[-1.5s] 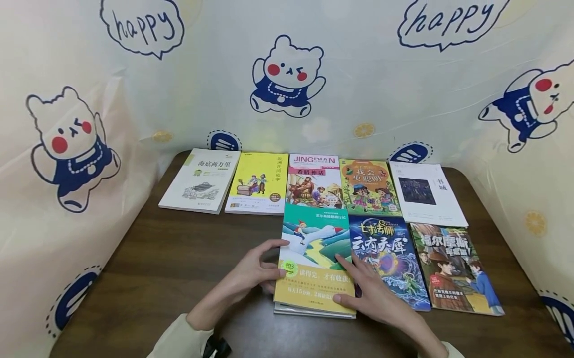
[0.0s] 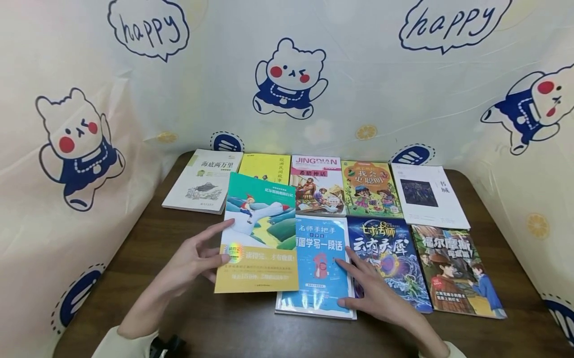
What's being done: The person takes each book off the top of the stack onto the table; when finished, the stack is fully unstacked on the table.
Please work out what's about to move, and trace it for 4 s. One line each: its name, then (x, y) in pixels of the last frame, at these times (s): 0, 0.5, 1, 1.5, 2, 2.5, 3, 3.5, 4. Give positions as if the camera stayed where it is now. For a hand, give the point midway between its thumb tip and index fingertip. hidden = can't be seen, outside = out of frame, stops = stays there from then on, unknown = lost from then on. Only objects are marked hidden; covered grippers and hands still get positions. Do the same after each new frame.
green and yellow book with flying goose cover: (259, 233) (240, 245) (236, 259) stops
left hand: (224, 240) (202, 249) (200, 259) (202, 265) (202, 267) (206, 267) (209, 266) (211, 268) (235, 265)

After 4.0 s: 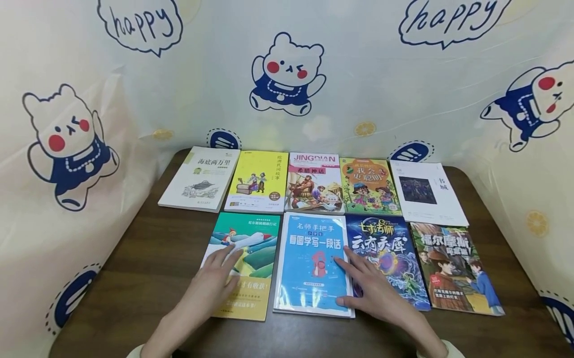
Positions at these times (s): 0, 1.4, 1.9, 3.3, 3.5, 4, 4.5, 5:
light blue book with white border: (314, 262) (316, 261) (315, 259) (198, 245) (182, 246) (159, 253) stops
left hand: (233, 265) (275, 266) (283, 266) (161, 252) (145, 255) (122, 259) stops

